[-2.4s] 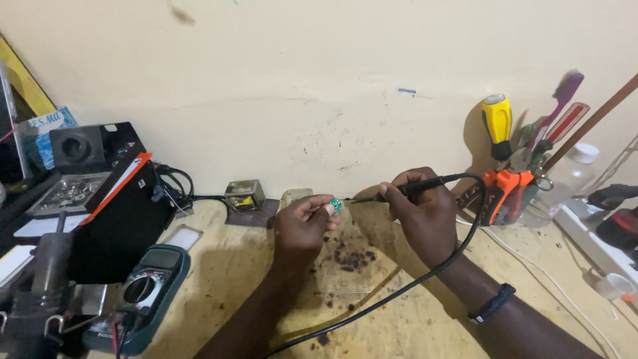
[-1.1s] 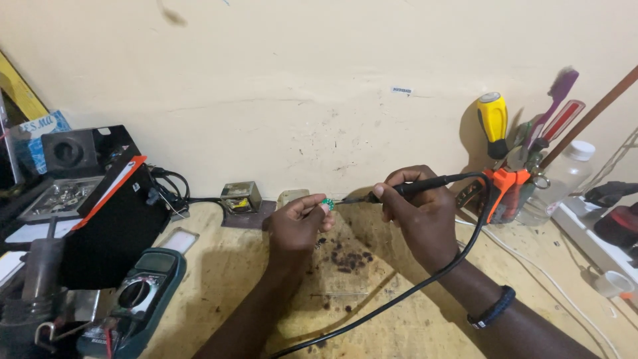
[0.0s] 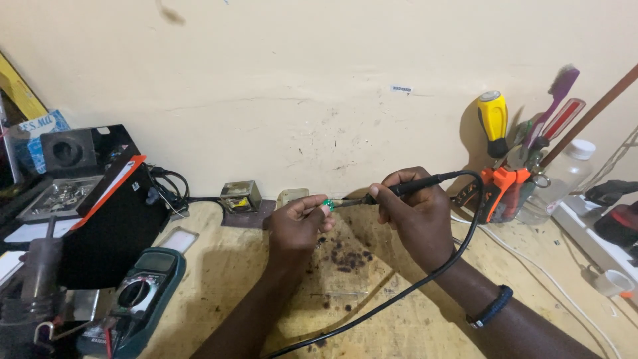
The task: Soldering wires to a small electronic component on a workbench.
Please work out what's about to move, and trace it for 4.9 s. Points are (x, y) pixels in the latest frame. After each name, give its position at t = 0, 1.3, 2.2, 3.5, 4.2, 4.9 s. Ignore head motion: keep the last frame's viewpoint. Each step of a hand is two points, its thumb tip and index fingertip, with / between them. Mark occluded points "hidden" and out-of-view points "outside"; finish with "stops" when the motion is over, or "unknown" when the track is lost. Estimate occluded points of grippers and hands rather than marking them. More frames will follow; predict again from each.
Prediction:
small round green circuit board: (328, 205) (328, 205) (329, 205) (327, 200) (333, 200) (345, 202)
left hand: (325, 208)/(324, 198) (325, 208)/(324, 199) (325, 207)/(324, 199) (326, 207)/(325, 194) (329, 205)/(328, 196) (337, 211)/(341, 203)

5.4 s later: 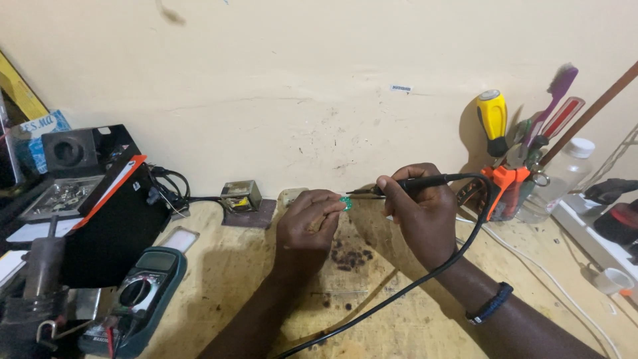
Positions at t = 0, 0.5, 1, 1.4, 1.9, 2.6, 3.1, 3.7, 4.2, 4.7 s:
black soldering iron: (410, 183) (410, 184) (410, 183) (406, 190) (400, 193) stops
small round green circuit board: (345, 202) (346, 202) (343, 202) (329, 202) (327, 204) stops
left hand: (338, 209)/(343, 203) (340, 210)/(344, 203) (336, 207)/(338, 198) (326, 206)/(323, 198) (323, 208)/(321, 198) stops
right hand: (381, 182)/(392, 182) (382, 182)/(393, 181) (381, 181)/(393, 182) (378, 183)/(391, 185) (370, 190)/(382, 190) (371, 189)/(382, 191) (370, 190)/(380, 191) stops

